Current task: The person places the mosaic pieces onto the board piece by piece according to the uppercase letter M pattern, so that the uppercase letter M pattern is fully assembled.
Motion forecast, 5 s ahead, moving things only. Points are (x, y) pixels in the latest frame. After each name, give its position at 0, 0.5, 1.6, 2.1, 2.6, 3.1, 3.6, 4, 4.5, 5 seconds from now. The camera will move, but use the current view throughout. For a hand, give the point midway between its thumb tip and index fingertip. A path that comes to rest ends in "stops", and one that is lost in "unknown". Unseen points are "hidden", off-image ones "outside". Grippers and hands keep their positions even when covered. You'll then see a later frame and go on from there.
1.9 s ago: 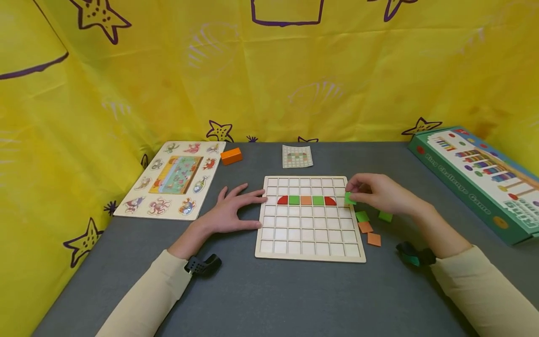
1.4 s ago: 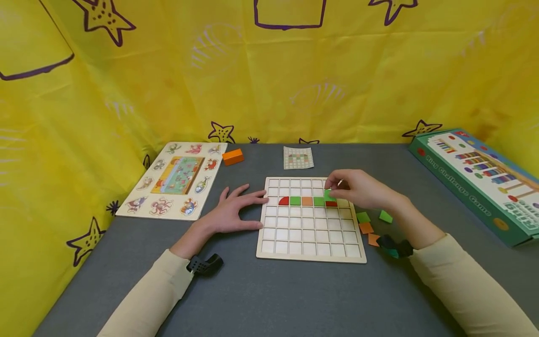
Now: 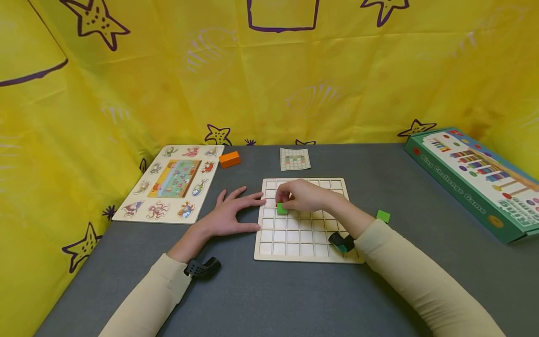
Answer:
right hand: (277, 207) (276, 210) (314, 201) (336, 206) (353, 221) (359, 228) (358, 225) (357, 225) (356, 230) (360, 231)

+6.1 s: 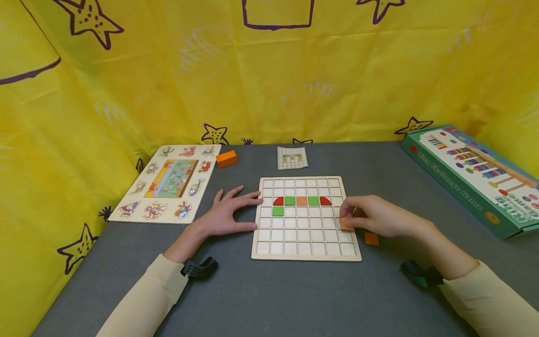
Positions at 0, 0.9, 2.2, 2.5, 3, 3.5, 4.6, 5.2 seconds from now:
orange square tile: (346, 223) (300, 219) (277, 222) stops
right hand: (341, 225) (295, 218) (273, 221) (278, 216) (303, 214) (332, 213) (357, 219) (354, 218)

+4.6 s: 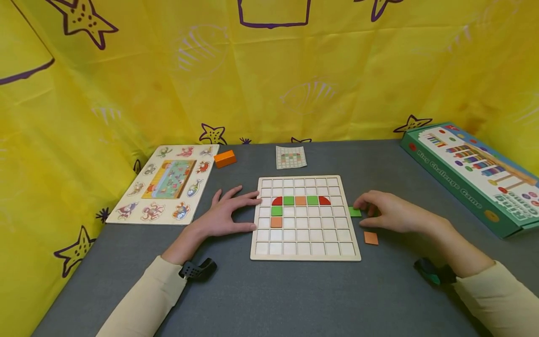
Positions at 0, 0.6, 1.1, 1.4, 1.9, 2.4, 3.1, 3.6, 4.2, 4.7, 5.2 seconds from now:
green square tile: (355, 212) (355, 212) (355, 212) (355, 212) (352, 207) (324, 203) (303, 208) stops
right hand: (356, 219) (353, 218) (350, 215) (351, 215) (348, 207) (320, 203) (297, 208) (298, 208) (321, 208) (344, 218) (354, 227)

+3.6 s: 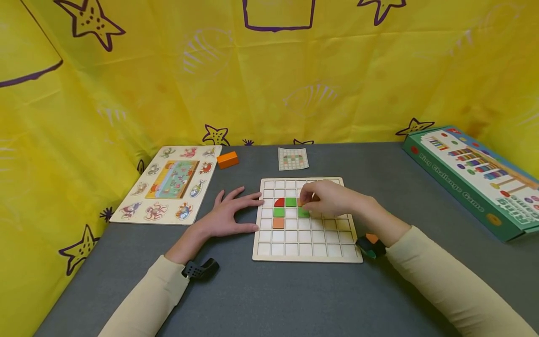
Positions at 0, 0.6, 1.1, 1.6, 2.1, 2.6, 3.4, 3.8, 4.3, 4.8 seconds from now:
green square tile: (380, 217) (380, 217) (380, 217) (380, 217) (380, 217) (380, 217) (383, 214) (378, 213) (356, 206) (330, 207)
right hand: (300, 209) (323, 209) (346, 220) (356, 229) (363, 227) (372, 218) (377, 217) (373, 213) (352, 205) (326, 204)

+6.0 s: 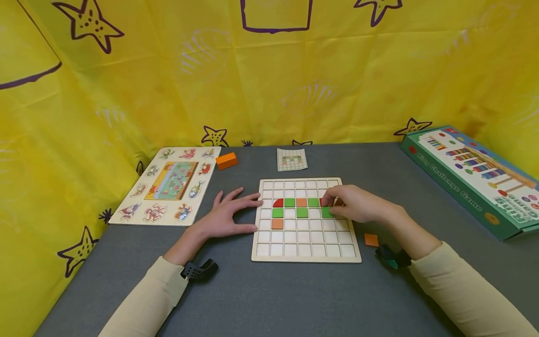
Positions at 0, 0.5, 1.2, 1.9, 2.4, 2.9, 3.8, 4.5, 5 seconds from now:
orange square tile: (371, 241) (371, 241) (371, 241) (371, 241) (371, 238) (368, 233) (347, 217) (329, 220) (329, 225)
right hand: (324, 212) (332, 210) (351, 224) (362, 239) (363, 240) (361, 235) (342, 218) (325, 219) (325, 224)

